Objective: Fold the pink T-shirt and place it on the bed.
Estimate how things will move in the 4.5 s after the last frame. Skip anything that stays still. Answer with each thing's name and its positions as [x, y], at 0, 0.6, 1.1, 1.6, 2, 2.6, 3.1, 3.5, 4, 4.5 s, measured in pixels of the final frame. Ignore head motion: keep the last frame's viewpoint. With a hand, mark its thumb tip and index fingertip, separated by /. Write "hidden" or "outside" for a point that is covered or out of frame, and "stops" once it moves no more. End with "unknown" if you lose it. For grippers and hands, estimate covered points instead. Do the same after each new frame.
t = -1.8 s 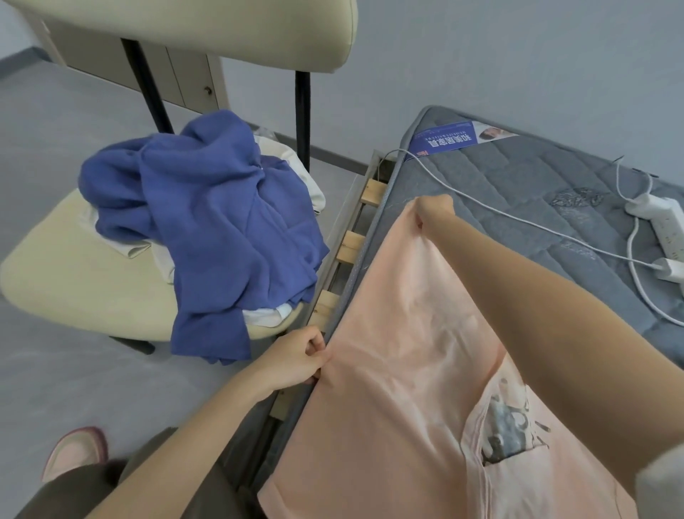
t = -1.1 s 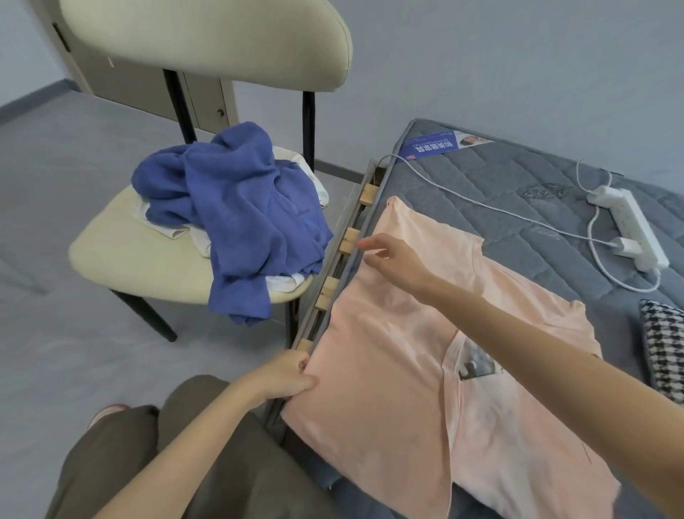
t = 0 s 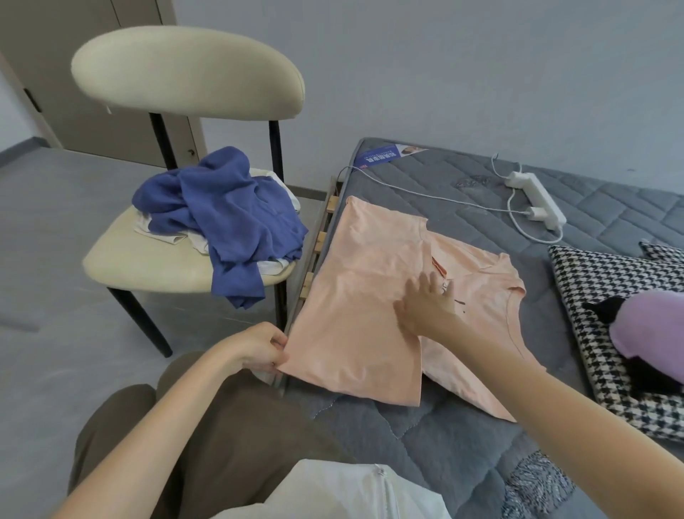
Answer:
pink T-shirt: [401, 305] [405, 308] [399, 313] [400, 311] [409, 310] [461, 308] [475, 338] [474, 339] [469, 337] [472, 333]
left hand: [285, 358]/[294, 353] [298, 359]/[296, 356] [312, 319]/[303, 328] [321, 298]/[317, 302] [325, 299]/[324, 277] [484, 303]/[484, 265] [566, 366]/[548, 340] [481, 305]/[489, 287] [467, 323]/[461, 290] [447, 286]/[431, 283]
right hand: [397, 297]/[410, 275] [385, 311]/[386, 291] [353, 240]/[336, 236] [343, 233]/[330, 228] [363, 210]/[355, 201] [496, 207]/[482, 196] [546, 285]/[532, 281] [517, 257]/[511, 267] [528, 283]/[537, 277] [505, 319]/[509, 329]

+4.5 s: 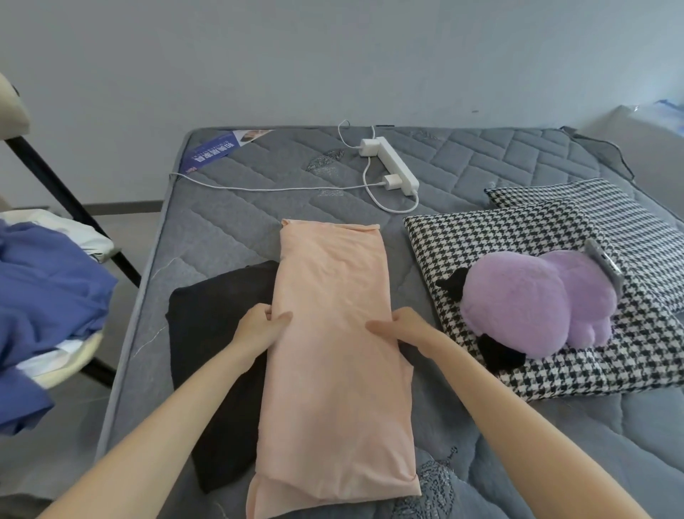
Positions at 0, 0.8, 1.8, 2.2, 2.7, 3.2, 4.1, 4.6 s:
pink T-shirt: [335, 353] [345, 320] [143, 312] [151, 427] [228, 353] [240, 354] [233, 392] [230, 404]
left hand: [291, 312]/[279, 307] [290, 241]/[306, 241] [3, 196]/outside outside/[48, 249] [164, 254]/[168, 272] [183, 348]/[167, 317] [128, 370]/[170, 367] [200, 394]/[200, 355]
right hand: [367, 323]/[375, 331] [411, 245]/[439, 198] [238, 175]/[273, 181] [215, 223]/[235, 249] [266, 252]/[283, 255] [280, 322]/[300, 296] [324, 344]/[297, 360] [239, 395]/[231, 356]

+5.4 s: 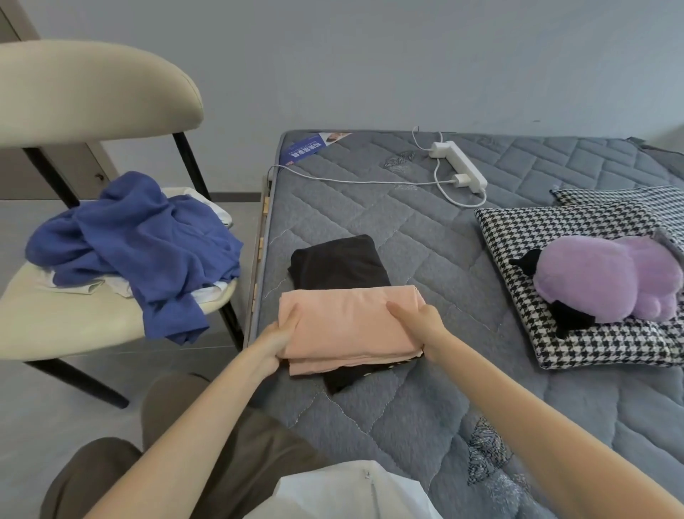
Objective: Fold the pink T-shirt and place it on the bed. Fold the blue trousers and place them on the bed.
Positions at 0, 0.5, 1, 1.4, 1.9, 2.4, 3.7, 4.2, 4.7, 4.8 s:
pink T-shirt: [349, 327] [354, 268] [360, 288] [353, 289] [353, 288] [341, 286] stops
left hand: [300, 303]/[297, 323] [321, 214]/[319, 208] [324, 245]/[320, 232] [318, 249]/[317, 256] [334, 253]/[337, 233] [343, 277]/[327, 247] [266, 272]/[266, 250] [77, 288]/[79, 266] [40, 294]/[41, 273] [41, 295]/[43, 273]
right hand: [389, 302]/[406, 310] [382, 308]/[383, 291] [371, 335]/[390, 284] [348, 291]/[353, 262] [368, 279]/[368, 252] [358, 281]/[360, 252] [322, 238]/[311, 232] [187, 260]/[178, 252] [159, 296]/[158, 287] [162, 285]/[164, 286]

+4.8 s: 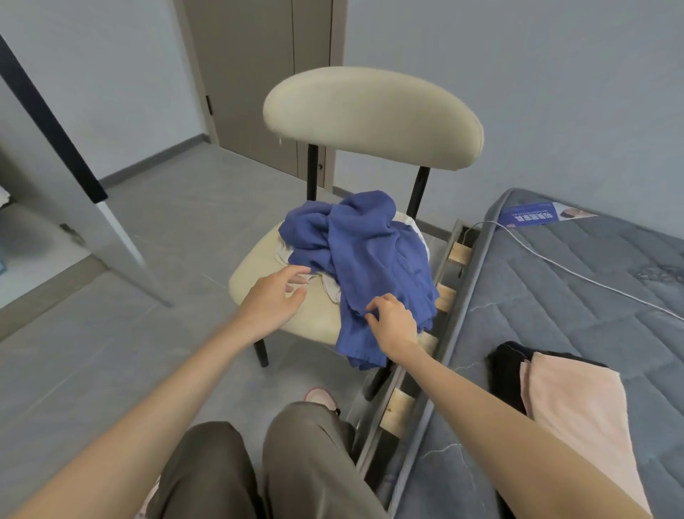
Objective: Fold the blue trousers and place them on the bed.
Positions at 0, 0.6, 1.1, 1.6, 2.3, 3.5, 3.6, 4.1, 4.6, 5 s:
blue trousers: [361, 262] [379, 249] [312, 217] [142, 324] [100, 266] [152, 268] [151, 262] [205, 232] [242, 207] [188, 290]
left hand: [302, 287]/[308, 267] [352, 222]/[328, 153] [199, 115]/[190, 164] outside outside outside outside outside/[8, 76] [83, 112]/[44, 61] outside
right hand: [371, 311]/[370, 311] [429, 94]/[416, 99] outside outside outside [114, 219]/[127, 222] [138, 216]/[162, 244] outside outside [65, 24]/outside

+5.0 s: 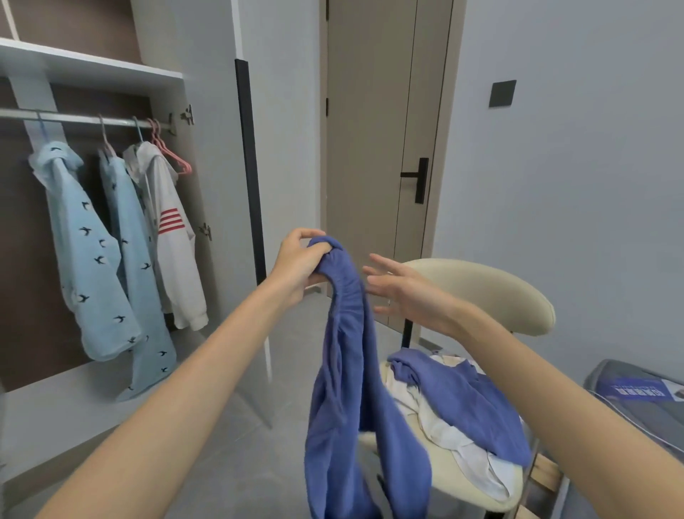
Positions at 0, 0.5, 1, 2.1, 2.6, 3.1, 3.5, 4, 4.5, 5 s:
blue trousers: [351, 391] [340, 372] [338, 389] [322, 379] [327, 378] [324, 380] [330, 379] [335, 381] [326, 374] [310, 376]
left hand: [324, 246]/[326, 236] [344, 244]/[335, 210] [270, 261]/[261, 250] [268, 280]/[261, 282] [275, 269]/[275, 274] [318, 264]/[316, 279] [326, 266]/[338, 272] [323, 260]/[335, 260] [306, 238]/[320, 236] [286, 235]/[299, 237]
right hand: [365, 279]/[367, 255] [357, 328]/[365, 319] [366, 287]/[387, 294] [389, 253]/[384, 264] [386, 260]/[382, 267] [328, 264]/[322, 266] [361, 271]/[329, 265] [353, 300]/[342, 275] [340, 307]/[350, 294] [328, 300]/[341, 292]

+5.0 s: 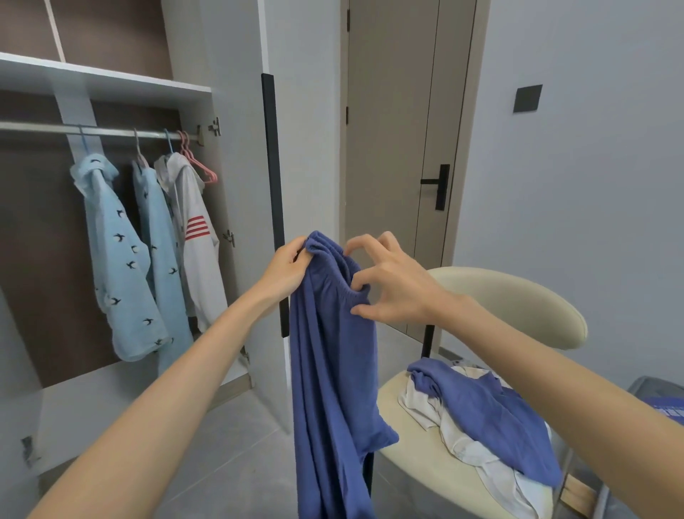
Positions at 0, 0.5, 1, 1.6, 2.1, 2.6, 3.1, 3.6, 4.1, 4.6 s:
blue trousers: [335, 385] [314, 397] [319, 383] [300, 380] [289, 371] [393, 354] [671, 447] outside outside outside
left hand: [312, 243]/[324, 246] [294, 262]/[308, 264] [282, 244]/[295, 244] [240, 252]/[252, 260] [294, 240]/[304, 239] [399, 215]/[408, 213] outside outside outside outside
right hand: [353, 309]/[366, 302] [349, 320]/[356, 307] [356, 261]/[356, 260] [332, 239]/[322, 244] [371, 234]/[356, 229] [467, 216]/[454, 208] outside outside outside outside

